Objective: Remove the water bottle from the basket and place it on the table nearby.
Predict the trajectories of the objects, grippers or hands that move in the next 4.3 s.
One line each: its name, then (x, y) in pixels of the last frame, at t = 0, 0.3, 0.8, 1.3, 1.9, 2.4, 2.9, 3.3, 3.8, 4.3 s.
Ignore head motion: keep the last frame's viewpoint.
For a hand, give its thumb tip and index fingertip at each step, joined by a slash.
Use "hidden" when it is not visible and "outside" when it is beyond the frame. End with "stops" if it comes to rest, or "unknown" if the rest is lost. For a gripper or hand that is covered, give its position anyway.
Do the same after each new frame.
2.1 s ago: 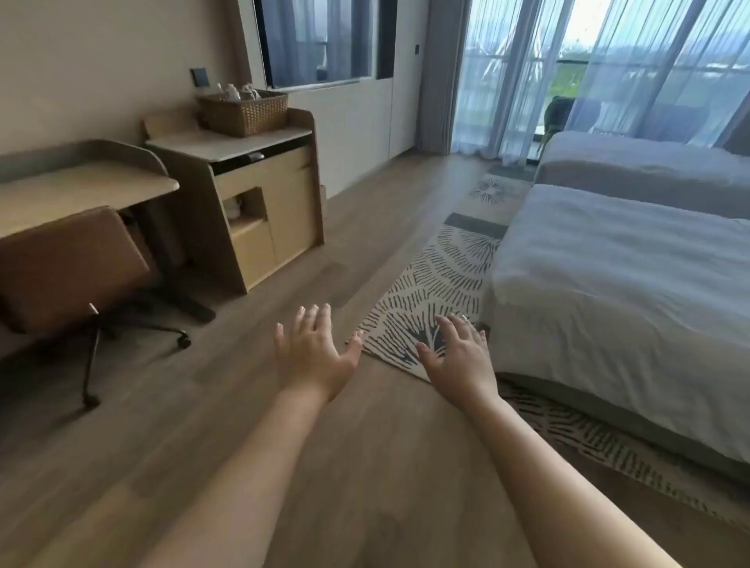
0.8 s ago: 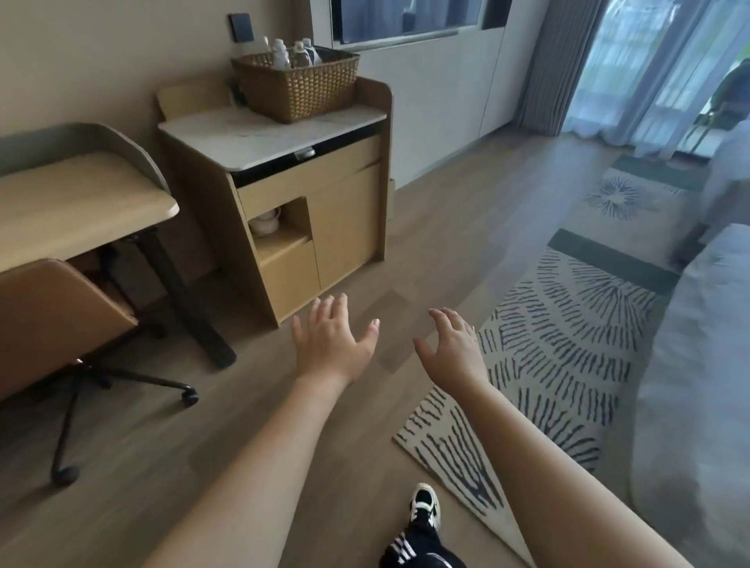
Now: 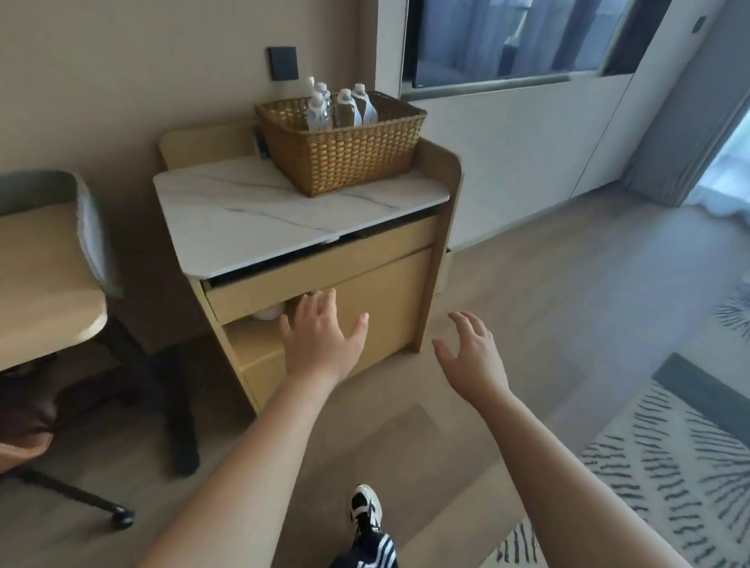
clear water bottle with blue label: (318, 115) (318, 115) (318, 115) (323, 129) (316, 99) (238, 53) (209, 166) (205, 179) stops
clear water bottle with blue label: (347, 111) (347, 111) (347, 111) (350, 126) (346, 104) (285, 53) (248, 150) (241, 165) (242, 158) (242, 158)
white vase-shaped paper tag: hidden (320, 128) (320, 128) (320, 116) (314, 87) (243, 46) (202, 148) (199, 162) (211, 159) (211, 159)
white vase-shaped paper tag: hidden (357, 116) (357, 116) (354, 124) (348, 92) (297, 49) (245, 136) (238, 150) (255, 156) (255, 156)
left hand: (362, 314)/(330, 288) (349, 194)/(325, 181) (337, 110)/(315, 98) (334, 113)/(300, 107) (325, 87)/(306, 82) (250, 33)/(221, 32) (222, 150)/(195, 149) (219, 162)/(188, 162) (226, 138)/(173, 121) (300, 89)/(282, 82)
right hand: (437, 340)/(450, 313) (403, 212)/(412, 194) (369, 120)/(374, 106) (342, 113)/(350, 102) (336, 96)/(341, 83) (276, 32)/(276, 25) (231, 143)/(238, 131) (225, 161)/(231, 145) (239, 148)/(242, 132) (312, 100)/(313, 98)

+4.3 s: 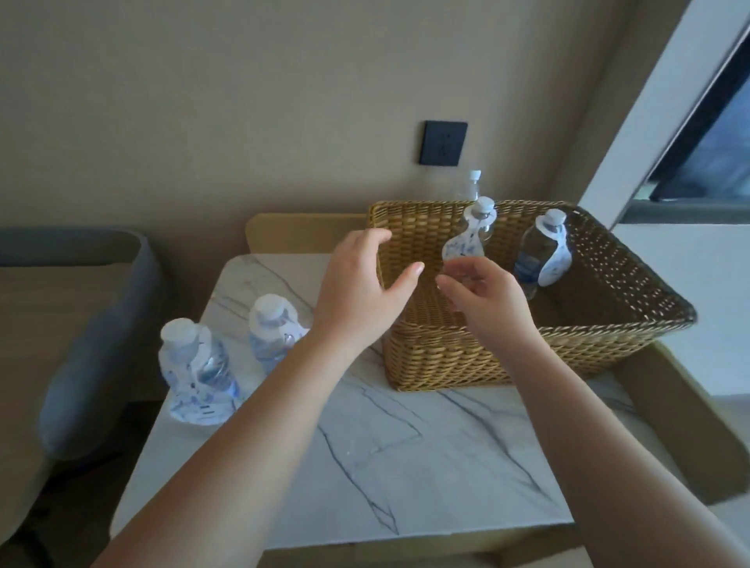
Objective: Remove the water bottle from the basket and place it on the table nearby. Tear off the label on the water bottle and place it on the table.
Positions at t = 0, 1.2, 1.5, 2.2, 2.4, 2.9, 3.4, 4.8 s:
clear water bottle with blue label: (472, 240) (471, 249) (479, 217) (288, 334) (275, 401) (291, 438) (295, 445) (295, 445)
clear water bottle with blue label: (539, 254) (520, 264) (523, 229) (396, 300) (367, 379) (365, 410) (367, 416) (377, 403)
white vase-shaped paper tag: (465, 241) (464, 228) (467, 185) (255, 271) (244, 376) (265, 426) (287, 471) (287, 471)
white vase-shaped paper tag: (555, 260) (538, 243) (547, 232) (427, 317) (387, 393) (376, 405) (388, 427) (447, 388)
left hand: (416, 264)/(388, 235) (489, 236)/(458, 225) (501, 196)/(466, 183) (327, 298)/(256, 276) (306, 387)/(242, 368) (322, 425)/(258, 398) (342, 441)/(271, 410) (414, 404)/(352, 366)
right hand: (439, 275)/(445, 263) (519, 252)/(539, 231) (528, 214)/(551, 195) (383, 290)/(414, 258) (344, 382)/(379, 347) (345, 423)/(368, 375) (375, 423)/(386, 355) (460, 379)/(459, 379)

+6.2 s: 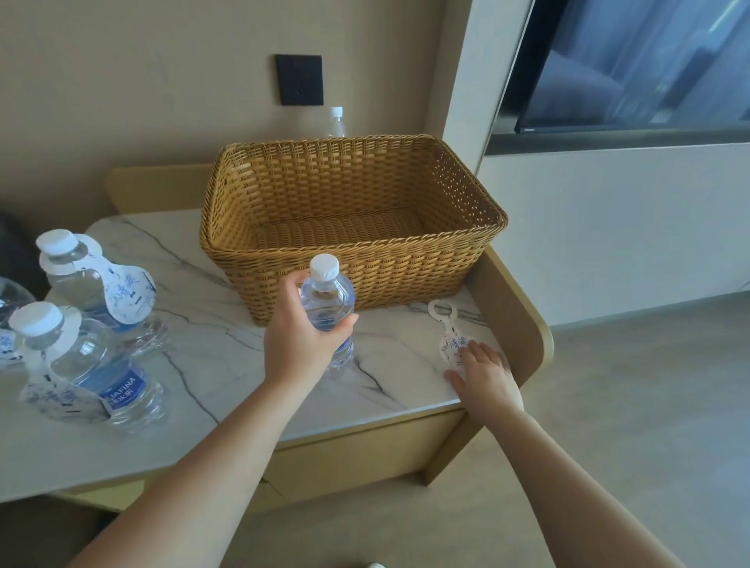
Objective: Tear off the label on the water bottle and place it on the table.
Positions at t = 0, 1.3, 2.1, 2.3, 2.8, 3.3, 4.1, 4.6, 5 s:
clear water bottle with blue label: (91, 370) (73, 371) (71, 395) (71, 385) (171, 356) (268, 320) stops
white vase-shaped paper tag: (59, 389) (47, 370) (62, 367) (63, 342) (293, 283) (444, 335) (455, 337) stops
left hand: (357, 316)/(311, 277) (81, 368)/(37, 324) (22, 387)/outside (87, 379)/(28, 334) (201, 348)/(145, 312) (297, 323)/(251, 284) (299, 324)/(251, 283) (268, 335)/(230, 301) (109, 340)/(69, 309)
right hand: (449, 367)/(461, 344) (102, 375)/(84, 329) (117, 366)/(100, 366) (115, 335)/(93, 336) (319, 292)/(314, 284) (464, 340)/(460, 332) (434, 365)/(447, 344) (309, 375)/(307, 349) (133, 341)/(135, 308)

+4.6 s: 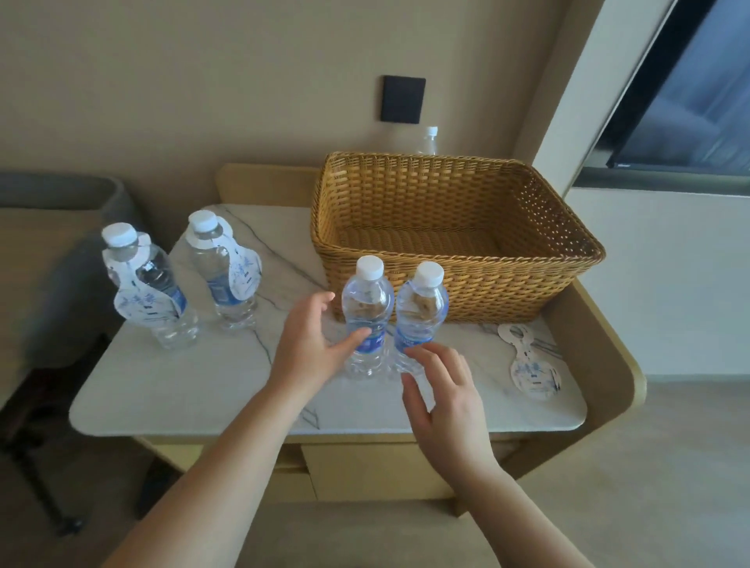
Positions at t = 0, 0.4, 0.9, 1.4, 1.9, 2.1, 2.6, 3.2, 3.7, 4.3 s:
clear water bottle with blue label: (221, 269) (221, 269) (223, 268) (240, 302) (238, 319) (240, 321) (269, 322) (307, 316) (307, 316) (306, 310)
white vase-shaped paper tag: (240, 267) (240, 267) (239, 276) (257, 315) (270, 331) (262, 313) (366, 262) (524, 360) (532, 362) (524, 359)
left hand: (365, 330)/(333, 293) (233, 311)/(208, 278) (220, 261)/(197, 242) (237, 296)/(214, 274) (241, 309)/(216, 280) (249, 317)/(217, 282) (280, 309)/(244, 285) (316, 305)/(284, 282) (314, 305)/(281, 281) (311, 311)/(278, 280)
right hand: (407, 373)/(405, 349) (255, 315)/(259, 286) (236, 250)/(234, 235) (253, 289)/(249, 270) (284, 325)/(280, 328) (277, 303)/(272, 307) (385, 254)/(379, 252) (546, 357)/(541, 355) (522, 386)/(523, 378) (455, 387)/(456, 360)

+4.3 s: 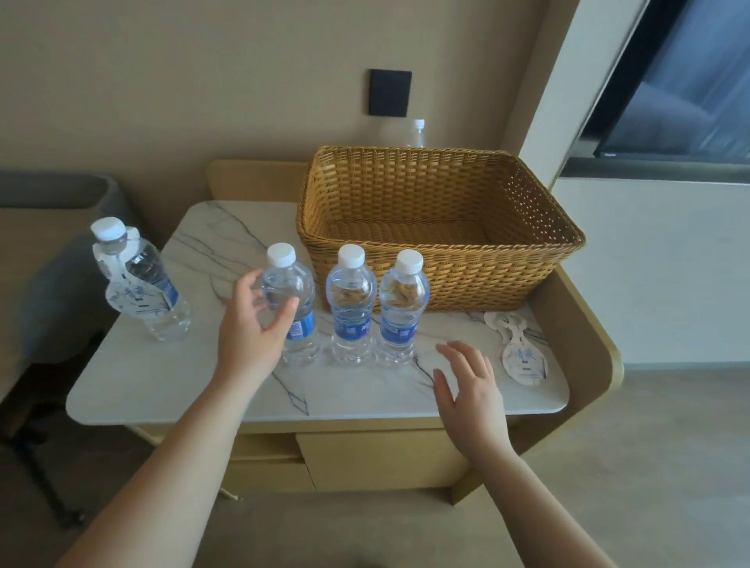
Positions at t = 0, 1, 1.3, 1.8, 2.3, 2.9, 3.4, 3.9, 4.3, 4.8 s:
clear water bottle with blue label: (143, 280) (154, 281) (162, 282) (159, 288) (151, 278) (156, 285) stops
white vase-shaped paper tag: (134, 290) (139, 284) (146, 287) (127, 276) (132, 212) (491, 278) (524, 348) (525, 349) (536, 361) (536, 361)
left hand: (296, 300)/(264, 270) (127, 283)/(128, 249) (124, 285)/(113, 262) (99, 279)/(112, 259) (142, 278)/(128, 258) (401, 257)/(405, 229) (420, 292)/(426, 254) (422, 294)/(426, 255) (422, 290)/(427, 247) (385, 293)/(348, 234)
right hand: (438, 370)/(439, 345) (152, 292)/(156, 254) (149, 283)/(175, 262) (144, 259)/(141, 262) (156, 198)/(151, 195) (506, 270)/(503, 265) (541, 340)/(534, 337) (515, 375)/(515, 362) (488, 353)/(496, 324) (381, 304)/(410, 240)

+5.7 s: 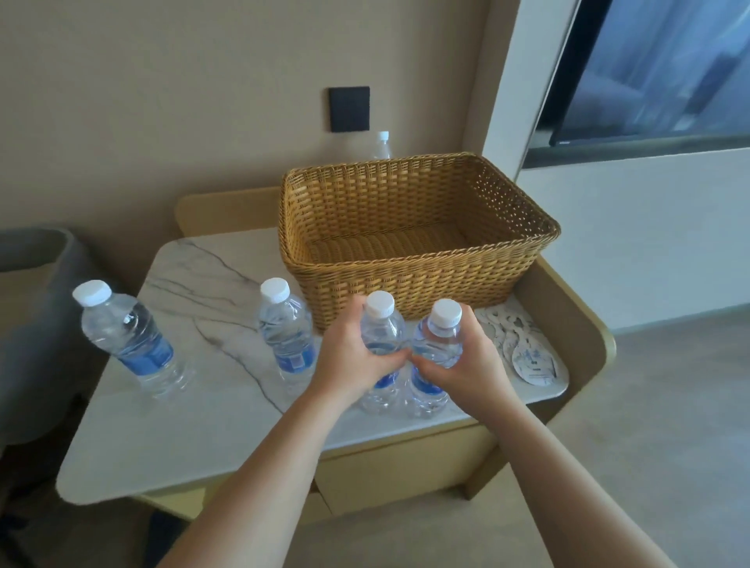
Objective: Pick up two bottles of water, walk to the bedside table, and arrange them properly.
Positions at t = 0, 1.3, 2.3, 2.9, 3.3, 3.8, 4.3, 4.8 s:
clear water bottle with blue label: (380, 351) outside hidden hidden hidden hidden hidden hidden
left hand: (412, 350)/(381, 313) outside unknown

